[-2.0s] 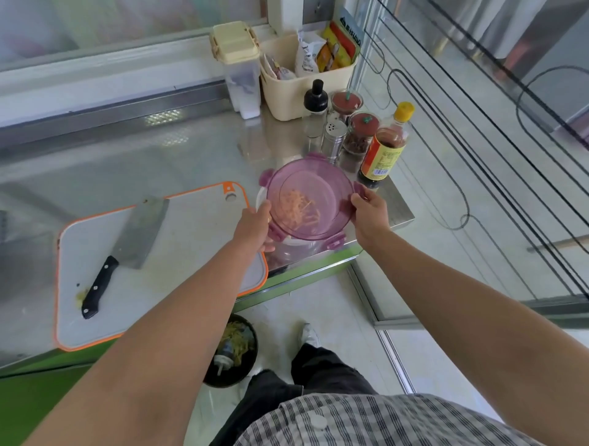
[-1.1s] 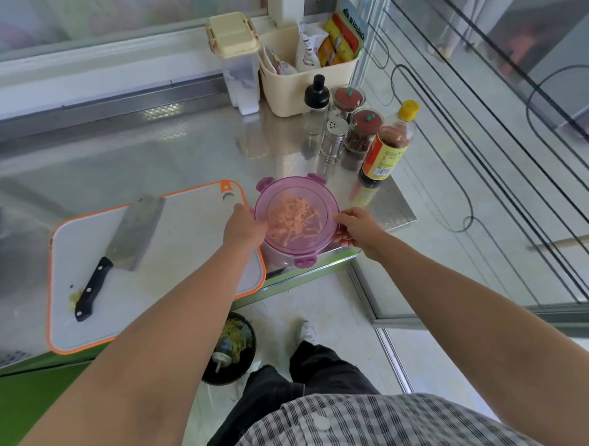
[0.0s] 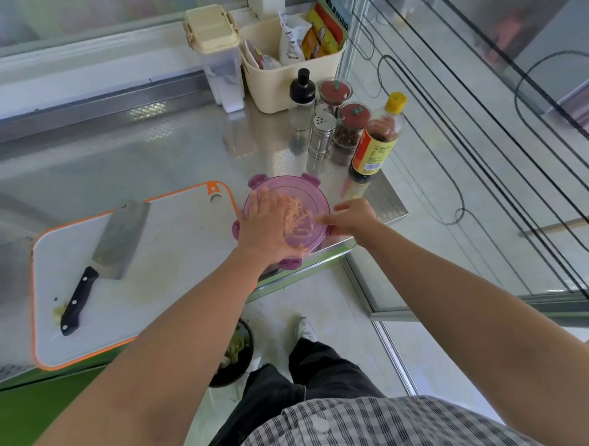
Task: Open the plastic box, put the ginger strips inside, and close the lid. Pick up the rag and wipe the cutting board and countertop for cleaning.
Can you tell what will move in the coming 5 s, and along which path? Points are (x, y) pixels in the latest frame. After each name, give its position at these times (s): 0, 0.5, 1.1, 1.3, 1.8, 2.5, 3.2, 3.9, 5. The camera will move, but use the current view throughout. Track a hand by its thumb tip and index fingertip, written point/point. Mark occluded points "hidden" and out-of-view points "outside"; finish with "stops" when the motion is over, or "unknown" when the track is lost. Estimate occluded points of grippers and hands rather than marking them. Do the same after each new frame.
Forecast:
round purple plastic lid: (287, 215) (291, 218) (279, 217) (284, 220) (277, 219) (279, 226) (283, 215) (313, 198) (323, 195)
clear plastic box of ginger strips: (287, 221) (290, 223) (280, 223) (284, 225) (278, 226) (279, 230) (283, 221) (311, 205) (319, 205)
left hand: (309, 252)/(280, 190) (307, 243)/(293, 192) (301, 231)/(297, 204) (301, 242)/(302, 206) (287, 245)/(299, 209) (300, 241)/(283, 198) (306, 240)/(302, 210) (314, 228)/(316, 194) (54, 326)/(56, 304)
right hand: (310, 221)/(330, 216) (305, 202)/(320, 200) (319, 209)/(334, 219) (303, 205)/(317, 194) (313, 208)/(316, 210) (299, 207)/(308, 207) (304, 199)/(315, 186) (334, 199)/(356, 196) (119, 284)/(109, 271)

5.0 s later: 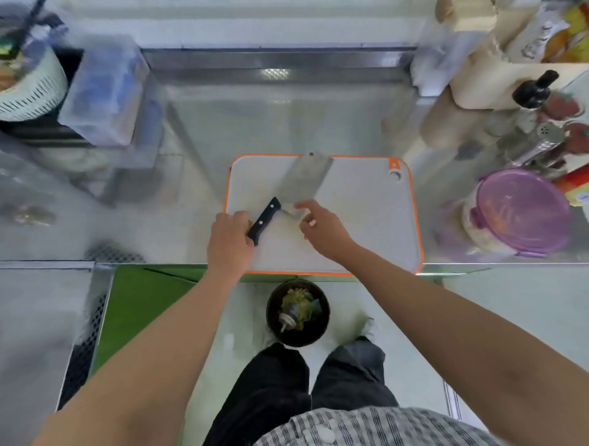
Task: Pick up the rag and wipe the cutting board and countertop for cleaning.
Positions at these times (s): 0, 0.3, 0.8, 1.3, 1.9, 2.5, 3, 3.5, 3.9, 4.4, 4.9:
cleaver with black handle: (291, 193) (290, 199) (320, 189) (323, 188) (323, 188) (323, 188) (323, 188) (323, 188) (323, 185) (249, 201) (182, 216)
small yellow ginger scraps: hidden hidden (249, 231) (264, 249) (315, 307) hidden hidden hidden hidden hidden hidden
left hand: (244, 237)/(247, 220) (234, 237)/(247, 218) (245, 237)/(255, 234) (261, 248)/(269, 249) (305, 282)/(305, 284) (306, 268)/(303, 252) (308, 267)/(307, 248) (297, 272)/(301, 253) (282, 258)/(286, 240) (271, 232)/(272, 237) (175, 242)/(166, 240)
right hand: (305, 223)/(297, 209) (252, 215)/(266, 218) (335, 231)/(325, 218) (320, 248)/(305, 233) (352, 246)/(339, 233) (351, 243)/(353, 227) (352, 277)/(355, 279) (325, 286)/(324, 284) (332, 236)/(344, 215) (270, 257)/(277, 241) (259, 256)/(263, 224)

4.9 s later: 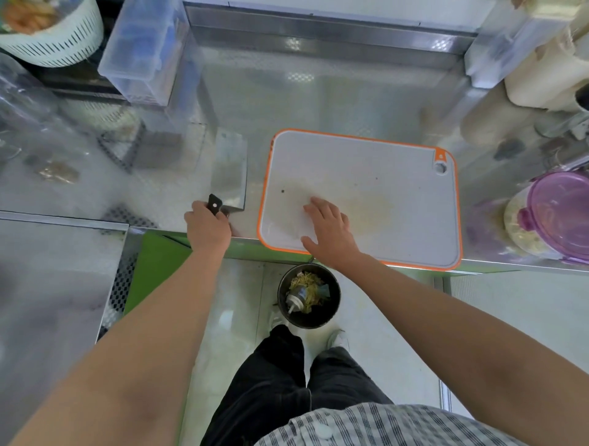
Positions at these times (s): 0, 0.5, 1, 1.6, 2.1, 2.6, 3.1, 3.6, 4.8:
left hand: (217, 212)/(206, 209) (234, 222)/(210, 197) (260, 259)/(249, 242) (69, 250)/(80, 253) outside unknown
right hand: (303, 235)/(309, 202) (302, 234)/(310, 198) (321, 240)/(315, 222) (109, 231)/(100, 239) outside unknown

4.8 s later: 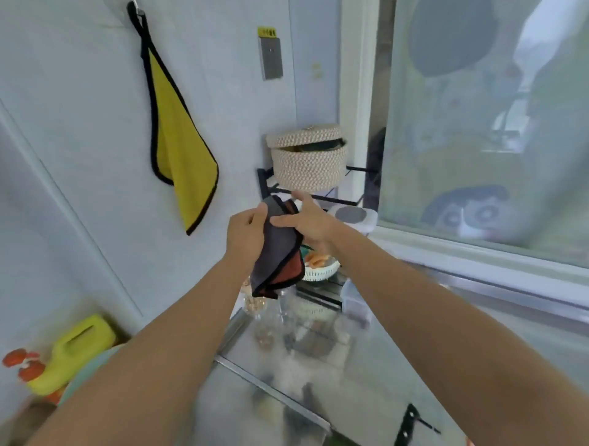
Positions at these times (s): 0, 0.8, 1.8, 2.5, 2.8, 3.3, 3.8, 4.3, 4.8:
gray and red rag with black trim: (278, 246) outside outside outside outside outside outside outside outside
left hand: (263, 205)/(269, 231) outside outside outside outside outside outside outside outside
right hand: (268, 222)/(289, 198) outside outside outside outside outside outside outside outside

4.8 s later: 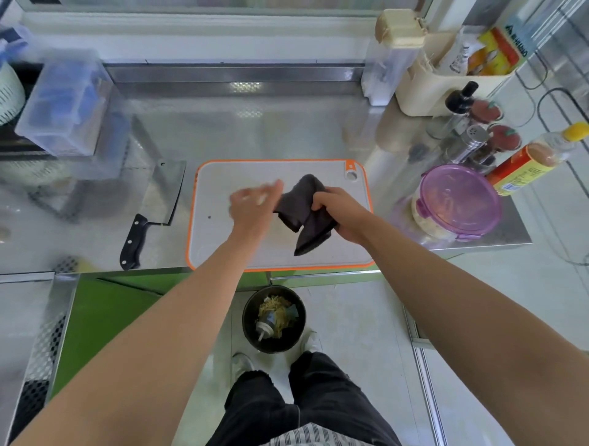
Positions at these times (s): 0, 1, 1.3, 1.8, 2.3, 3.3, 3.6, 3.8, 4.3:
gray and red rag with black trim: (306, 213) (351, 223) (316, 230) (286, 217) (294, 198) (276, 187) (265, 221) (261, 237) (270, 241)
left hand: (283, 182)/(274, 191) (281, 249)/(259, 221) (252, 243)/(249, 227) (230, 231)/(235, 223) (233, 224)/(233, 209) (218, 218)/(223, 205) (217, 224)/(226, 207) (224, 233)/(228, 211) (227, 254)/(228, 232)
right hand: (314, 210)/(309, 208) (355, 233)/(358, 214) (321, 237)/(321, 218) (298, 231)/(284, 219) (287, 212)/(293, 191) (284, 199)/(271, 187) (273, 222)/(256, 218) (271, 243)/(253, 240) (282, 250)/(262, 242)

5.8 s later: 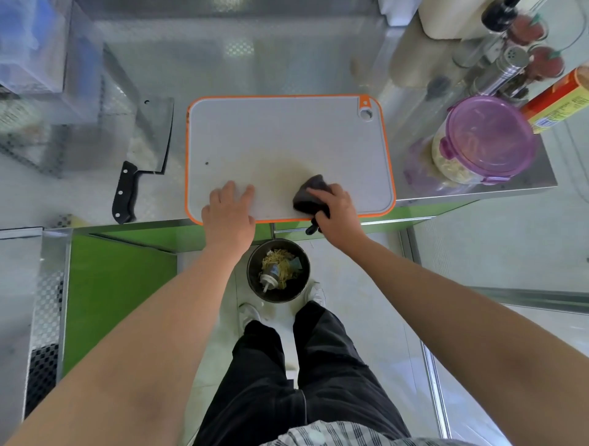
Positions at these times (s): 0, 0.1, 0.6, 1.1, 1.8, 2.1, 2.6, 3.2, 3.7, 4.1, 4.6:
gray and red rag with black trim: (313, 200) (291, 234) (274, 178) (250, 137) (236, 225) (241, 230) (244, 239) (276, 169) (267, 164) (270, 137) (281, 107)
left hand: (246, 211)/(248, 183) (243, 211)/(247, 183) (209, 205)/(210, 182) (182, 189)/(190, 185) (178, 186)/(186, 170) (183, 197)/(191, 174) (187, 198)/(190, 174) (226, 178)/(224, 151) (222, 163)/(223, 145) (218, 153)/(220, 142) (213, 150)/(217, 140)
right hand: (323, 211)/(309, 191) (303, 236)/(283, 231) (286, 192)/(270, 174) (260, 148)/(252, 123) (244, 211)/(220, 227) (250, 216)/(227, 226) (250, 224)/(223, 231) (279, 190)/(286, 159) (278, 169)/(263, 162) (282, 144)/(271, 127) (295, 123)/(287, 104)

